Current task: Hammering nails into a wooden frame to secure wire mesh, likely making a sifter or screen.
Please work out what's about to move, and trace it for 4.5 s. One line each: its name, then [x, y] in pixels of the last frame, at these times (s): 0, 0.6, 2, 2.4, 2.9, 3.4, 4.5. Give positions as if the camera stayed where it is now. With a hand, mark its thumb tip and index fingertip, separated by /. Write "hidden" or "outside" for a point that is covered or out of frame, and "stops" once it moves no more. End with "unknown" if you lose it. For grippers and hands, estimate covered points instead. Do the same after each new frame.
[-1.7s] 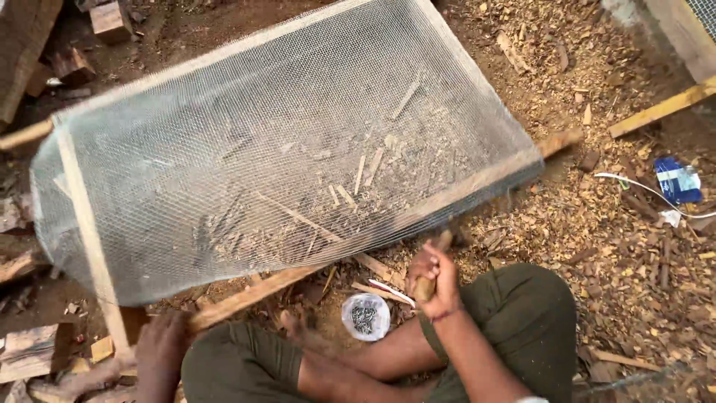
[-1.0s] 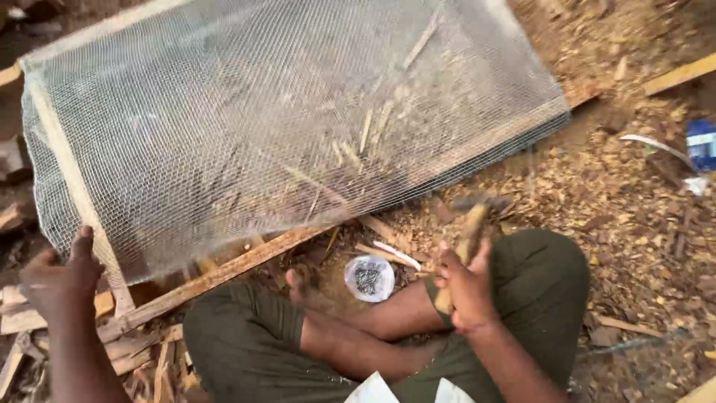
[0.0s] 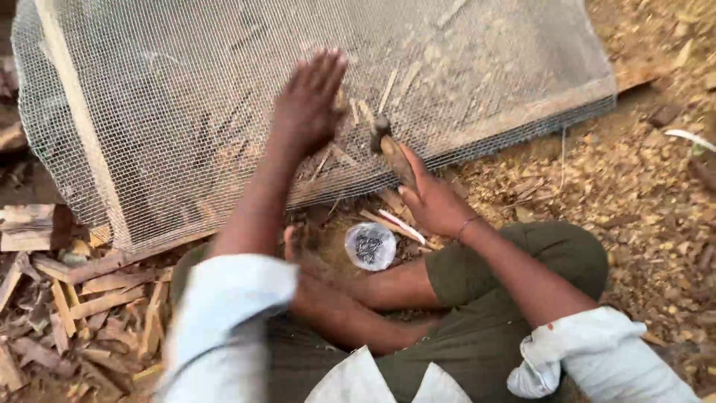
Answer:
hammer with wooden handle: [399, 165] [573, 165] stops
left hand: [347, 106]/[336, 59] [358, 125]/[341, 87] [358, 123]/[356, 100] [362, 130]/[359, 107] [366, 130]/[360, 109] [367, 122]/[362, 105] [385, 105]/[385, 100]
right hand: [402, 192]/[405, 142] [464, 186]/[455, 175] [388, 92]/[386, 86] [381, 93]/[381, 88] [380, 94]/[381, 91] [387, 100]/[388, 98] [405, 101]/[402, 86]

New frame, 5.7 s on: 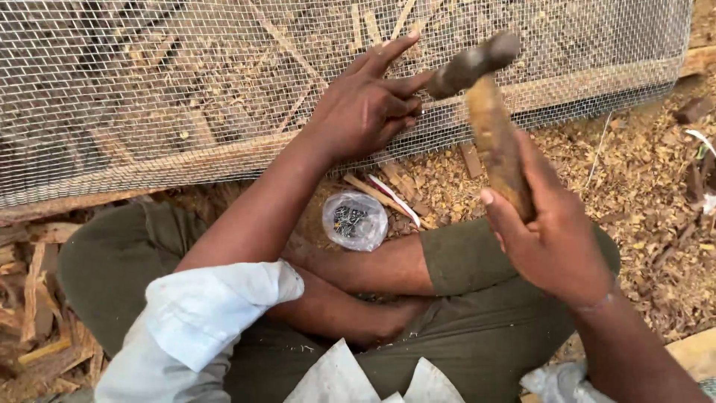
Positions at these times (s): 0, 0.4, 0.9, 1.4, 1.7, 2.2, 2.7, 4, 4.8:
hammer with wooden handle: [497, 140] [497, 157] [490, 154] [539, 132] [476, 158] [519, 161] [455, 194] [475, 208] [493, 190]
left hand: [414, 128]/[418, 114] [413, 130]/[417, 120] [383, 94]/[408, 37] [380, 91]/[406, 32] [373, 90]/[409, 41] [375, 92]/[403, 44] [376, 116]/[398, 86] [372, 248]/[374, 245] [333, 101]/[326, 82]
right hand: [485, 196]/[509, 125] [490, 199]/[518, 140] [486, 198]/[490, 140] [517, 192]/[548, 126] [493, 191]/[525, 138] [506, 212]/[532, 155] [449, 233]/[469, 181] [474, 252]/[503, 194] [488, 228]/[511, 167]

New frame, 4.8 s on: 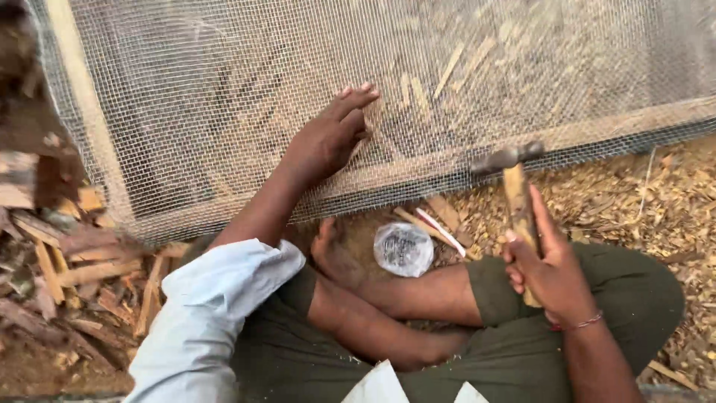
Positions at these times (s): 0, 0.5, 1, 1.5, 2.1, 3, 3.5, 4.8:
hammer with wooden handle: [519, 213] [519, 206] [518, 203] [519, 204] [518, 204] [421, 181] [462, 131] hidden
left hand: [371, 134]/[366, 120] [380, 153]/[384, 142] [384, 159]/[381, 156] [378, 157]/[374, 147] [380, 159]/[374, 155] [376, 171]/[373, 162] [381, 178]/[369, 165] [376, 210]/[348, 103]
right hand: [509, 244]/[531, 189] [507, 234]/[529, 184] [505, 229]/[529, 182] [505, 230]/[532, 183] [506, 233]/[533, 184] [435, 235]/[432, 167] [458, 202]/[463, 117] unknown

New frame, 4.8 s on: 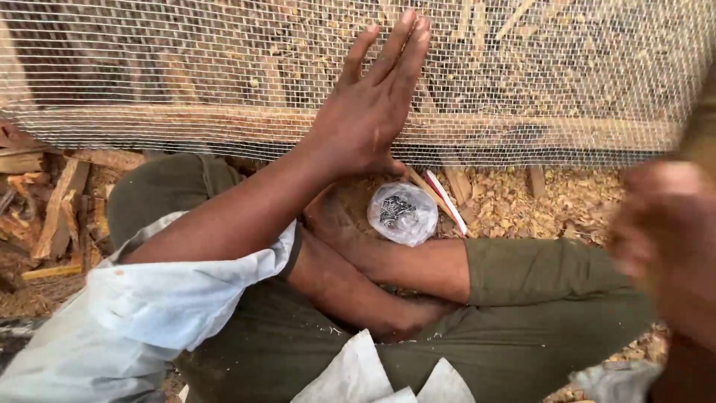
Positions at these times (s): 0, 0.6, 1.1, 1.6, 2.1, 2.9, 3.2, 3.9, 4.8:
wooden frame with wire mesh: [397, 39] [397, 39] [397, 39] [397, 39] [397, 39] outside outside outside outside
hammer with wooden handle: hidden hidden [533, 150] [556, 184] [549, 241] [517, 171] [558, 180] [671, 214] [648, 193]
left hand: [404, 181]/[422, 38] [403, 179]/[418, 31] [402, 178]/[423, 31] [402, 178]/[421, 37] [251, 71]/[156, 1] [228, 76]/[182, 87] [270, 97]/[200, 105] [418, 52]/outside [429, 74]/[440, 4]

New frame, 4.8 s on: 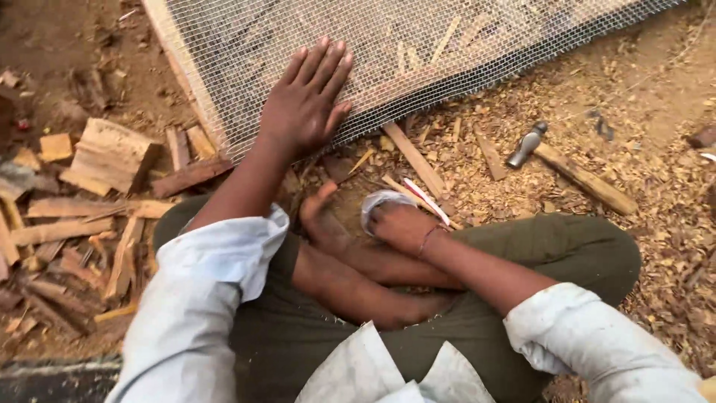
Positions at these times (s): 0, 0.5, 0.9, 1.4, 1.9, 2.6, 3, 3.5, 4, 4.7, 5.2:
hammer with wooden handle: [568, 170] [568, 170] [568, 170] [568, 170] [568, 170] [568, 170] [568, 170] [554, 147] [426, 9] outside outside
small metal nail: hidden hidden [410, 60] [400, 57] [396, 62] [400, 57] [404, 58] [401, 56] [392, 49] hidden hidden
left hand: [350, 101]/[348, 52] [359, 95]/[358, 60] [360, 106]/[361, 73] [361, 100]/[361, 70] [370, 95]/[365, 68] [392, 57]/[392, 55] [401, 61]/[393, 69] [396, 53]/[397, 65] [383, 49]/[396, 43] [382, 51]/[395, 56] [384, 52]/[381, 12]
right hand: [382, 230]/[377, 225] [386, 202]/[373, 188] [418, 60]/[416, 58] [404, 54]/[404, 51] [401, 61]/[399, 60] [406, 57]/[404, 54] [416, 64]/[416, 50] [556, 162]/[575, 148] [447, 79]/[458, 4] [454, 59]/outside [460, 48]/outside

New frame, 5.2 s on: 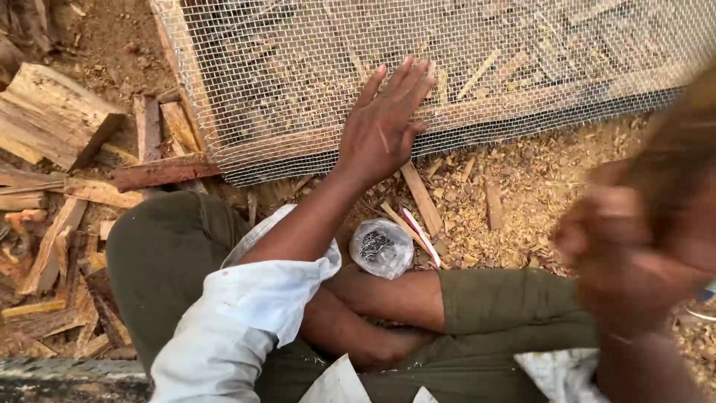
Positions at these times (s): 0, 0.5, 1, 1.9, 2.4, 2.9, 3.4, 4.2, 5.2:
hammer with wooden handle: [671, 146] [528, 155] [471, 147] [524, 150] [589, 163] [491, 203] [495, 225] [506, 196] [519, 199]
left hand: [423, 121]/[432, 82] [404, 100]/[410, 66] [395, 95]/[411, 55] [397, 99]/[417, 59] [389, 106]/[411, 67] [384, 257]/[386, 252] [375, 269]/[371, 269] [351, 58]/[369, 38] [374, 114]/[373, 113]
right hand: [534, 187]/[556, 119] [535, 177]/[572, 130] [488, 188]/[511, 130] [512, 209]/[524, 144] [506, 202]/[561, 151] [476, 228]/[484, 204] [483, 237]/[483, 238] [478, 214]/[486, 191] [362, 147]/[359, 147]

